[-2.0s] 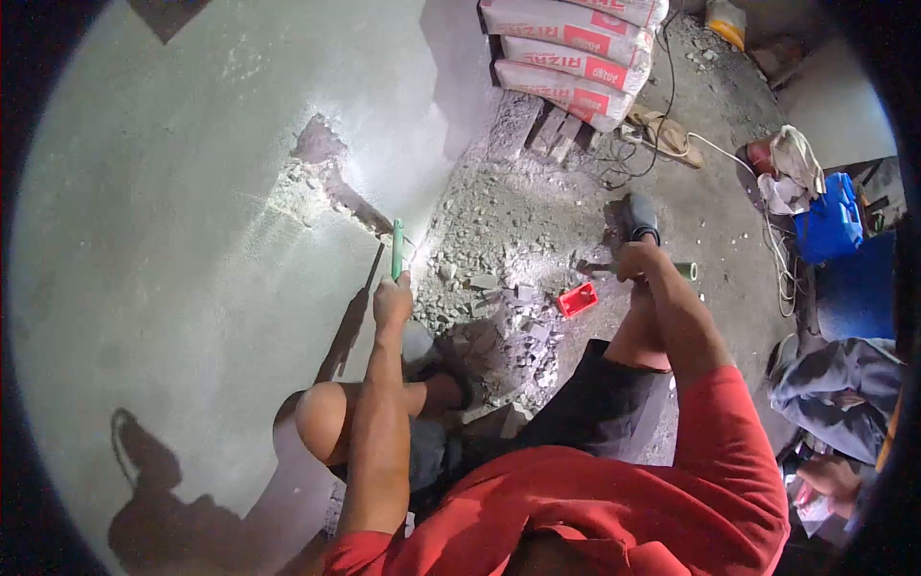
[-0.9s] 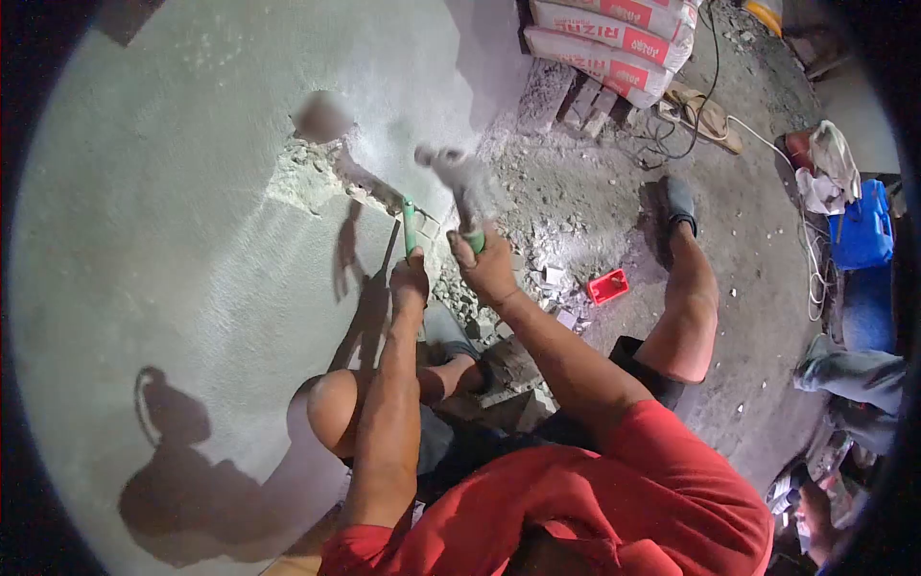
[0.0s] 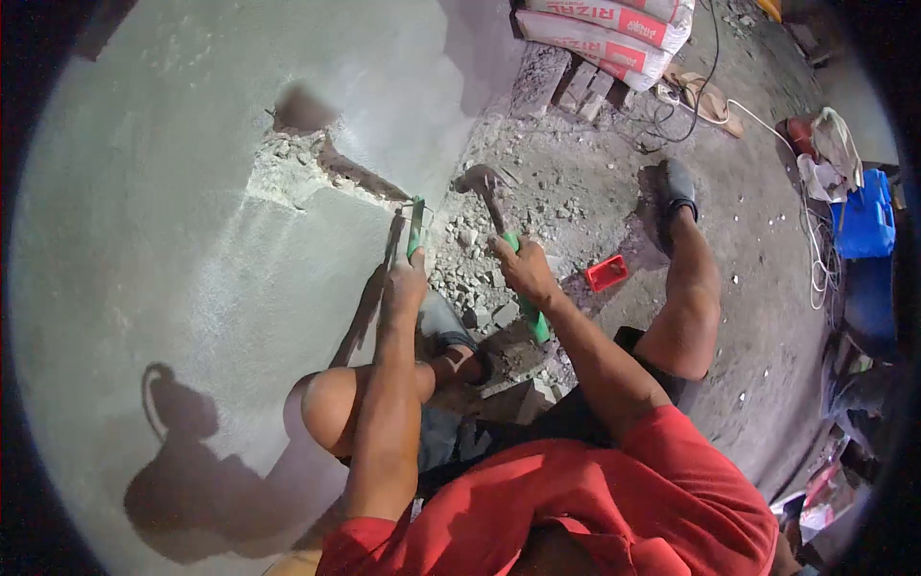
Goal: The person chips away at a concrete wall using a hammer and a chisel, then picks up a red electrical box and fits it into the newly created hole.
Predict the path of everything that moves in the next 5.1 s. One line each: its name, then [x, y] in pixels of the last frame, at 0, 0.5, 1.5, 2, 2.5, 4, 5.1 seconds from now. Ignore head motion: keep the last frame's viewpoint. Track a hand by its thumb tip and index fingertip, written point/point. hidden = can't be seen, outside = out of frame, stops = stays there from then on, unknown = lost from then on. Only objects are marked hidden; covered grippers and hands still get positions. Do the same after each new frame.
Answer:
claw hammer with green grip: [505, 238] [465, 226] [469, 212] [496, 234] [497, 214] [486, 179] [486, 184]
green-handled chisel: [414, 238] [410, 234] [413, 234] [433, 252] [420, 240] [411, 230] [417, 237]
left hand: [420, 245]/[410, 258] [413, 243]/[409, 260] [417, 239]/[418, 257] [434, 274]/[424, 278] [422, 252]/[417, 257] [417, 240]/[417, 256] [422, 243]/[420, 257]
right hand: [494, 238]/[504, 254] [449, 228]/[464, 232] [453, 214]/[466, 219] [483, 234]/[497, 240] [487, 224]/[492, 230] [458, 199]/[462, 214] [455, 200]/[460, 210]

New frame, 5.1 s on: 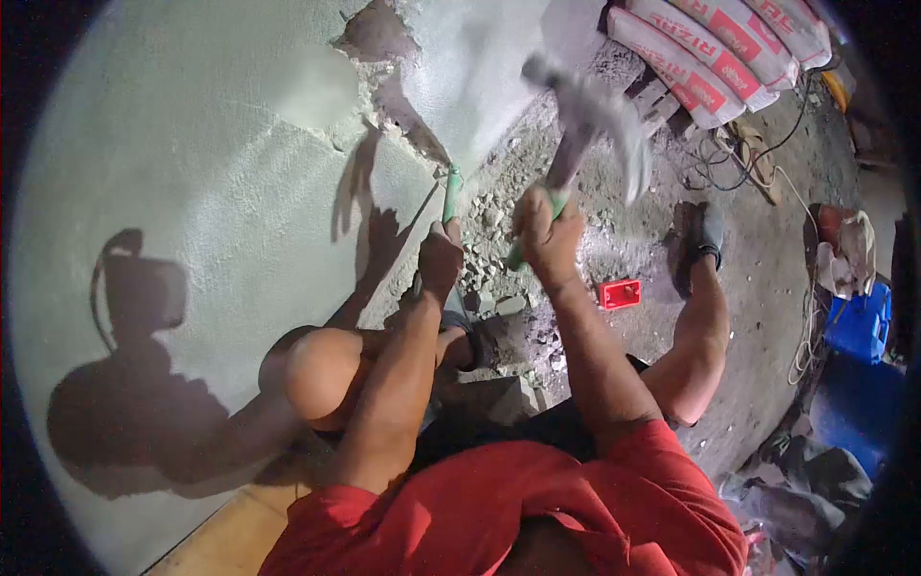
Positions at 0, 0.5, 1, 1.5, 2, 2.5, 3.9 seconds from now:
claw hammer with green grip: [558, 183] [536, 262] [549, 223] [517, 221] [558, 182] [548, 192] [556, 191]
green-handled chisel: [449, 207] [459, 228] [446, 202] [437, 201] [450, 203] stops
left hand: [454, 216]/[446, 230] [459, 237]/[448, 242] [450, 218]/[436, 231] [447, 218]/[432, 230] [452, 220]/[437, 233] [443, 213]/[431, 226] [452, 215]/[437, 227]
right hand: [522, 190]/[519, 199] [524, 253]/[533, 271] [541, 215]/[536, 241] [498, 224]/[508, 224] [542, 187]/[537, 203] [528, 203]/[529, 213] [532, 204]/[538, 213]

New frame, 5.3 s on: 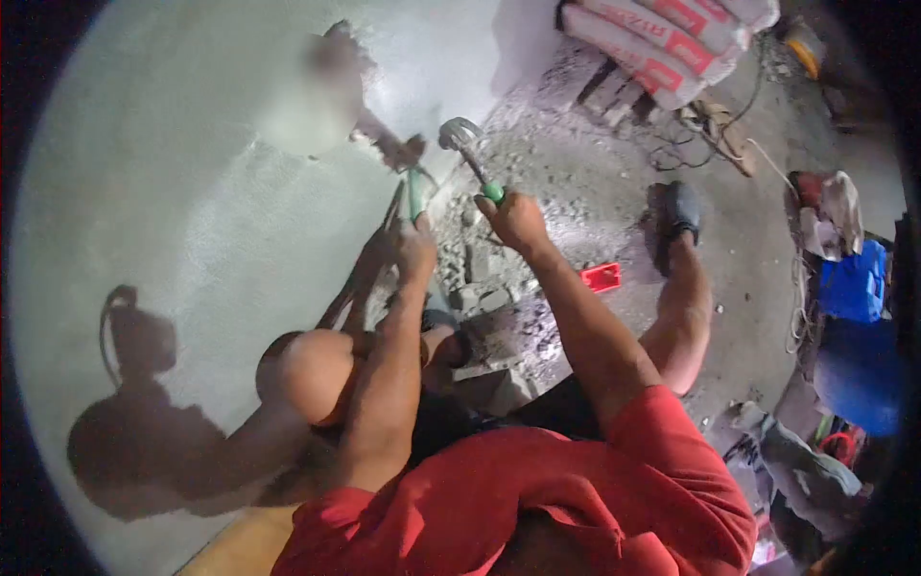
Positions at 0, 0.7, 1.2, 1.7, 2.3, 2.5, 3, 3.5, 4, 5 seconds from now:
claw hammer with green grip: [491, 192] [619, 232] [601, 250] [599, 261] hidden hidden hidden hidden hidden hidden
green-handled chisel: [414, 203] [408, 220] [424, 223] [438, 224] [337, 168] [331, 180] [336, 180] [447, 191] [598, 129] [516, 264]
left hand: [422, 214]/[412, 222] [425, 229]/[416, 237] [437, 232]/[427, 234] [455, 233]/[446, 237] [342, 199]/[343, 203] [340, 208]/[342, 212] [335, 207]/[342, 217] [473, 216]/[473, 211] [500, 321]/[494, 286] [319, 142]/[317, 145]
right hand: [477, 197]/[497, 197] [611, 243]/[631, 235] [596, 263]/[611, 250] [598, 276]/[609, 263] unknown

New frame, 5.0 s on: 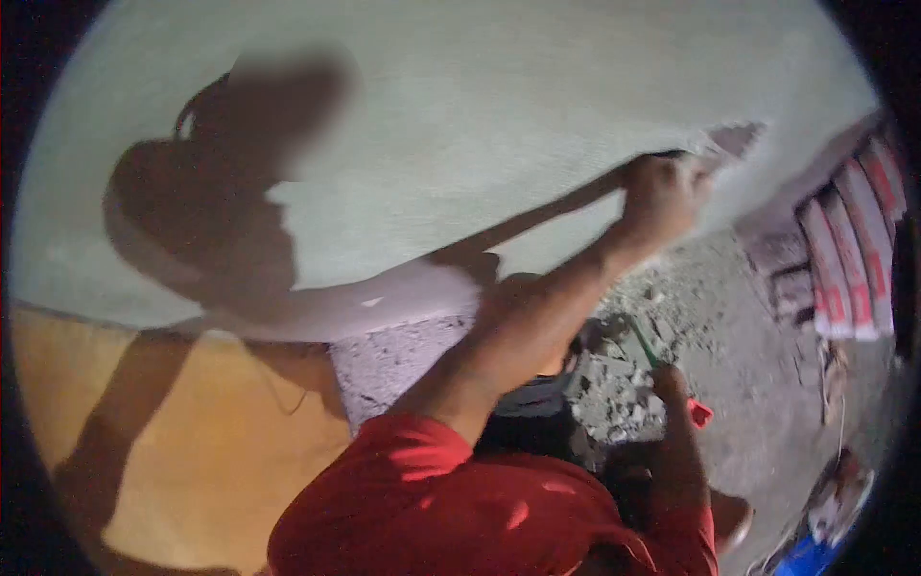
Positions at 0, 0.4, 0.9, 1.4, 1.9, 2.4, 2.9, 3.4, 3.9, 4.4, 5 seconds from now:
green-handled chisel: [652, 354] [717, 344] [750, 389] hidden hidden hidden hidden hidden hidden hidden hidden
red electrical box: [698, 413] [698, 413] [698, 413] [698, 413] [698, 413] [698, 413] [698, 413] [698, 413] [698, 413] [714, 404] [787, 282]
left hand: [707, 177]/[695, 172] [701, 175]/[687, 178] [700, 180]/[688, 170] [710, 179]/[695, 177] [712, 181]/[698, 182] [738, 202]/[724, 211] unknown
right hand: [654, 372]/[654, 363] [736, 362]/[737, 366] [762, 407]/[767, 412] [857, 423]/[853, 414] unknown

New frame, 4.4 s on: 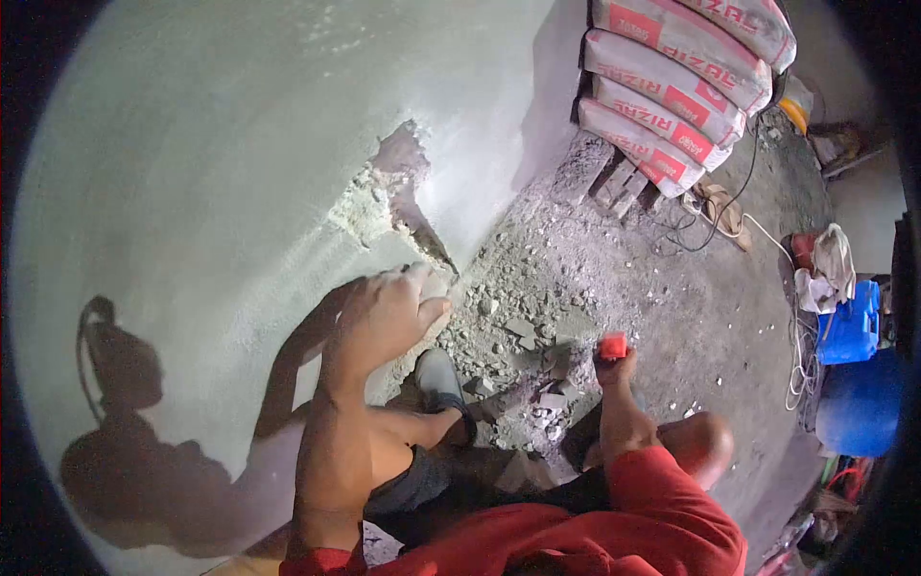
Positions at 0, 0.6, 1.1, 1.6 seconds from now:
red electrical box: [613, 346] [526, 260] [363, 198] [367, 192]
left hand: [444, 301]/[422, 281] [439, 274]/[429, 250] [495, 380]/[501, 369] [487, 372]/[497, 359]
right hand: [623, 338]/[612, 334] [564, 239]/[535, 224] [375, 165]/[388, 183] [369, 165]/[386, 176]

